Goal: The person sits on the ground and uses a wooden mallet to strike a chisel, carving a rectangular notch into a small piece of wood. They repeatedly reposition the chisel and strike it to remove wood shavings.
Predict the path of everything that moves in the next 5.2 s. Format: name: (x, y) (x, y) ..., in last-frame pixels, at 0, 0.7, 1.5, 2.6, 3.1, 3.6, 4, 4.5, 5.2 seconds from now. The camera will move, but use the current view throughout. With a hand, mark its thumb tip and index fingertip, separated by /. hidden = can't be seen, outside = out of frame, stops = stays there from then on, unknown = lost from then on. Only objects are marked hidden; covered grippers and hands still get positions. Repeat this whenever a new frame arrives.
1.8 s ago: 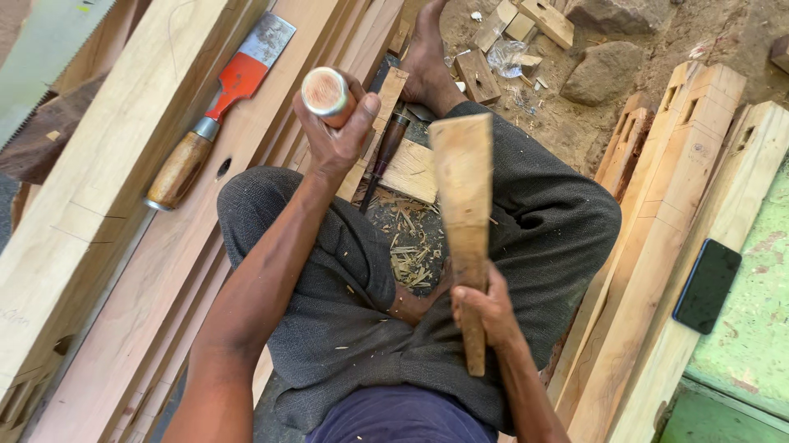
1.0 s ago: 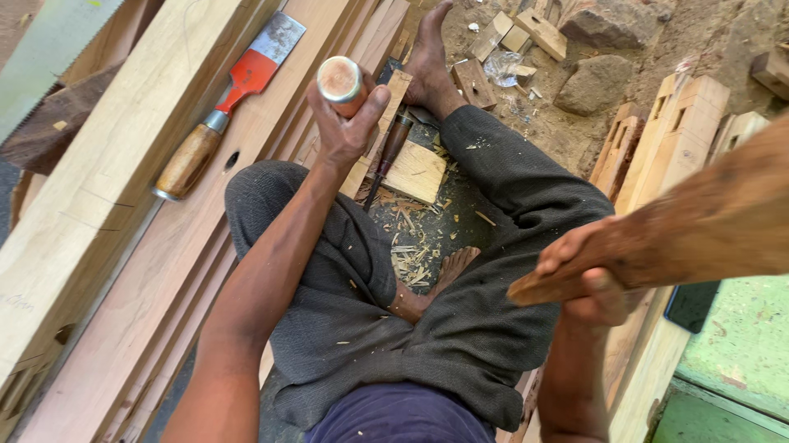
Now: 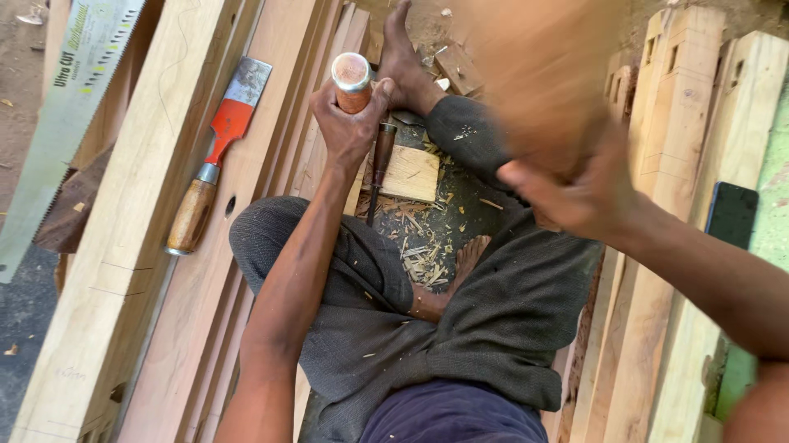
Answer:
wooden mallet: (549, 105) (759, 144) (580, 88) (562, 107) (463, 133) (456, 127) (455, 222) (425, 247) (424, 241)
orange-bladed chisel with reddish wooden handle: (353, 98) (368, 101) (341, 68) (373, 101) (370, 127) (367, 123) (346, 77) (216, 83) (249, 89)
left hand: (386, 88)/(368, 89) (411, 98)/(393, 97) (385, 62)/(367, 64) (403, 106)/(393, 103) (411, 127)/(392, 102) (410, 117)/(389, 99) (381, 72)/(347, 49) (230, 44)/(221, 58) (282, 52)/(256, 53)
right hand: (501, 174)/(525, 116) (372, 64)/outside (548, 160)/(570, 99) (540, 213)/(566, 153) (499, 230)/(520, 176) (485, 221)/(502, 181) (461, 265)/(462, 257) (438, 272)/(442, 274) (439, 268)/(443, 276)

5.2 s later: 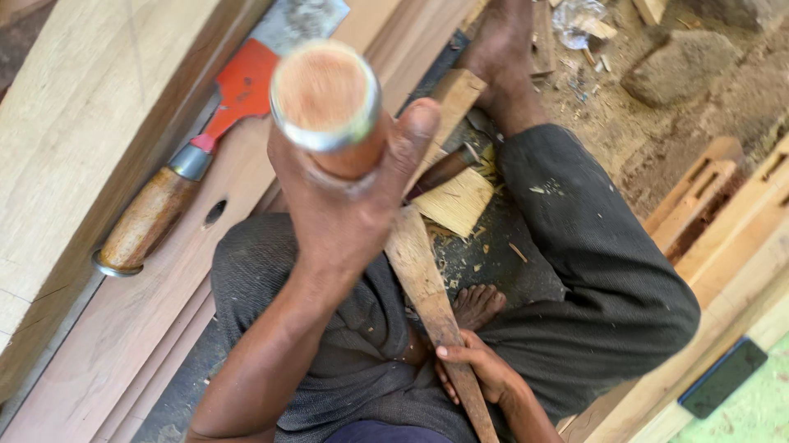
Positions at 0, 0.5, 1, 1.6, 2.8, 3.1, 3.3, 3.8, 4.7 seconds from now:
wooden mallet: (432, 302) (423, 316) (423, 324) (422, 331) (673, 336) outside (576, 292) (536, 246) (419, 355)
orange-bladed chisel with reddish wooden handle: (345, 148) hidden (685, 412) (553, 316) (497, 319) (507, 290) (484, 297) (516, 350) hidden
left hand: (428, 120)/(379, 90) (480, 204)/(453, 172) (542, 270)/(527, 224) (552, 297)/(551, 255) (498, 253)/(491, 158) (491, 241)/(494, 162) (482, 224)/(502, 158) (467, 217)/(496, 176) (267, 82)/(252, 45)
right hand: (440, 348)/(435, 345) (428, 351)/(423, 342) (426, 356)/(420, 341) (425, 375)/(424, 347) (569, 430)/(600, 403) outside/(636, 421) (556, 402)/(605, 371) (542, 369)/(584, 327) (422, 399)/(417, 369)

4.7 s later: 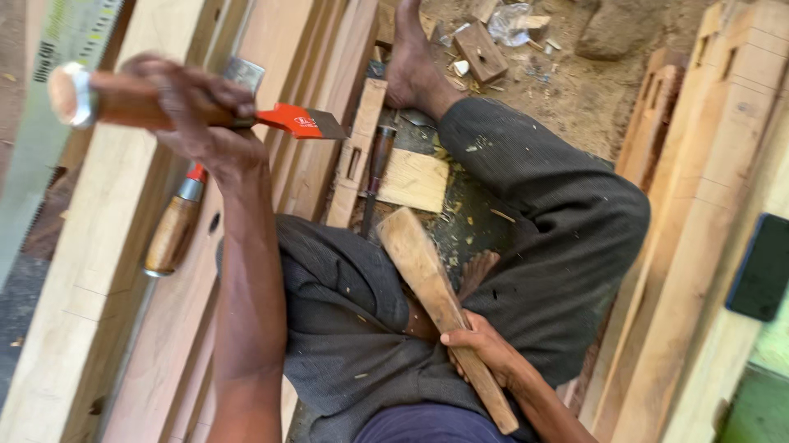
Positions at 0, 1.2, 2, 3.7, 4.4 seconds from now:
wooden mallet: (438, 302) (397, 264) (394, 274) (409, 277) (403, 262)
orange-bladed chisel with reddish wooden handle: (203, 111) (229, 71) (240, 62) stops
left hand: (174, 80)/(168, 68) (168, 93)/(205, 93) (221, 97)/(243, 98) outside (366, 104)/(353, 94)
right hand: (447, 336)/(445, 319) outside/(389, 20) (411, 298)/(410, 284) (396, 2)/(373, 19) (411, 291)/(410, 281)

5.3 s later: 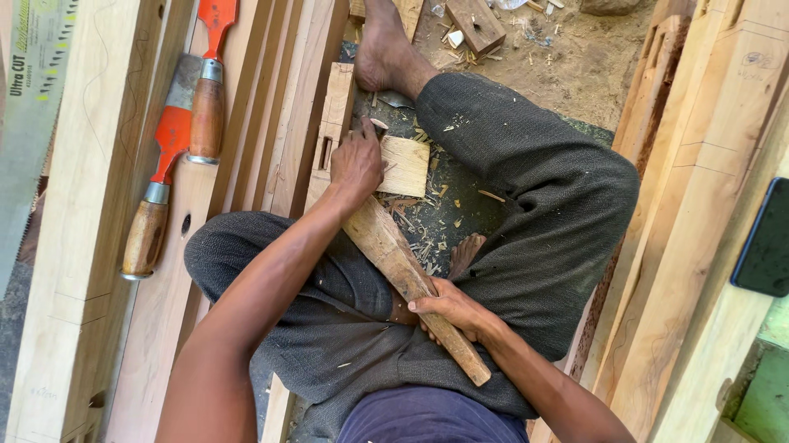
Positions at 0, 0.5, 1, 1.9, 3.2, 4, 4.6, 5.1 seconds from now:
wooden mallet: (407, 277) (406, 274) (409, 273) (410, 277) (389, 118) (369, 159) outside (478, 124)
narrow chisel with dark handle: (367, 138) (329, 91) (222, 108) (304, 133) (310, 113) (311, 149) (315, 153) (320, 145)
left hand: (376, 158)/(360, 124) (346, 85)/(308, 58) (235, 60)/(233, 77) (331, 142)/(333, 127) (351, 115)/(341, 96) (347, 140)/(330, 114) (351, 149)/(340, 149) (354, 149)/(344, 144)
right hand: (413, 307)/(410, 290) (423, 313)/(420, 291) (423, 306)/(422, 292) (426, 310)/(425, 294) (461, 218)/(472, 165) (453, 246)/(471, 193) (438, 247)/(445, 191) (477, 275)/(495, 223)

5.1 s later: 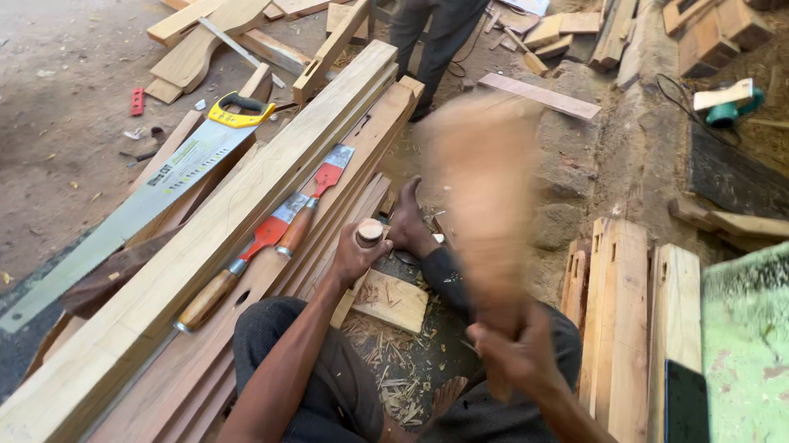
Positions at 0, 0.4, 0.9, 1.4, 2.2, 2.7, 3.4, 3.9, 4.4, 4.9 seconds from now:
wooden mallet: (487, 228) (680, 233) (643, 200) (403, 226) (398, 252) (417, 361) (400, 346) (401, 357) (412, 356) (419, 358)
narrow chisel with dark handle: (367, 240) (369, 239) (362, 225) (351, 222) (351, 250) (378, 179) (352, 225) (330, 214) (319, 208) (323, 210)
left hand: (390, 248)/(383, 244) (391, 247)/(380, 250) (385, 233)/(378, 223) (379, 222)/(367, 207) (382, 245)/(362, 208) (389, 179)/(382, 177) (378, 216)/(371, 226) (315, 215)/(316, 216) (339, 193)/(331, 202) (347, 192)/(339, 205)
right hand: (479, 326)/(491, 294) (488, 308)/(487, 264) (474, 297)/(482, 275) (431, 293)/(437, 261) (437, 323)/(448, 295) (424, 398)/(426, 385) (412, 375)/(411, 372) (419, 379)/(416, 383) (426, 382)/(428, 389) (425, 377)/(428, 386)

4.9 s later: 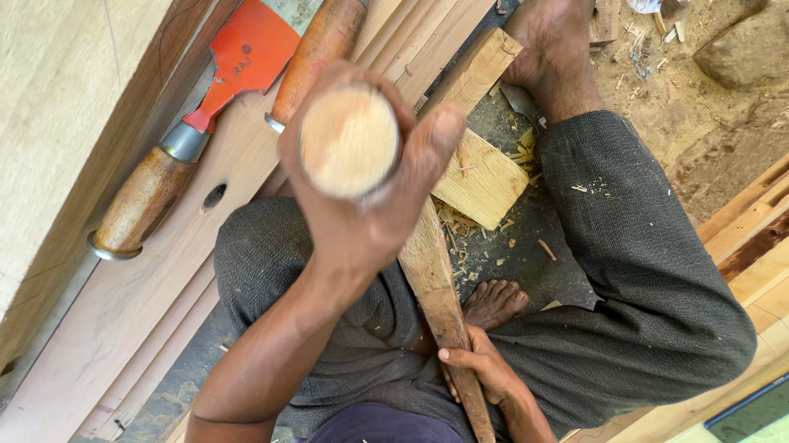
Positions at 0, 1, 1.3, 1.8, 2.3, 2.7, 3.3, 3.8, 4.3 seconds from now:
wooden mallet: (441, 308) outside outside outside (609, 357) (497, 296) (413, 339) (420, 322) (452, 333)
narrow chisel with dark handle: (357, 154) (410, 156) (413, 131) (422, 186) (433, 172) (435, 188) (437, 207) (415, 205) (434, 344)
left hand: (442, 125)/(405, 141) (488, 178)/(457, 138) (469, 167)/(444, 120) (485, 197)/(467, 183) (490, 180)/(472, 171) (480, 270)/(476, 214) (485, 200)/(468, 193) (462, 188)/(441, 178) (473, 323)/(449, 315)
right hand: (443, 352)/(439, 337) outside outside/(689, 403) outside outside (485, 407)/(530, 370) (409, 392)/(411, 355) (416, 385)/(412, 350) (438, 379)/(435, 348)

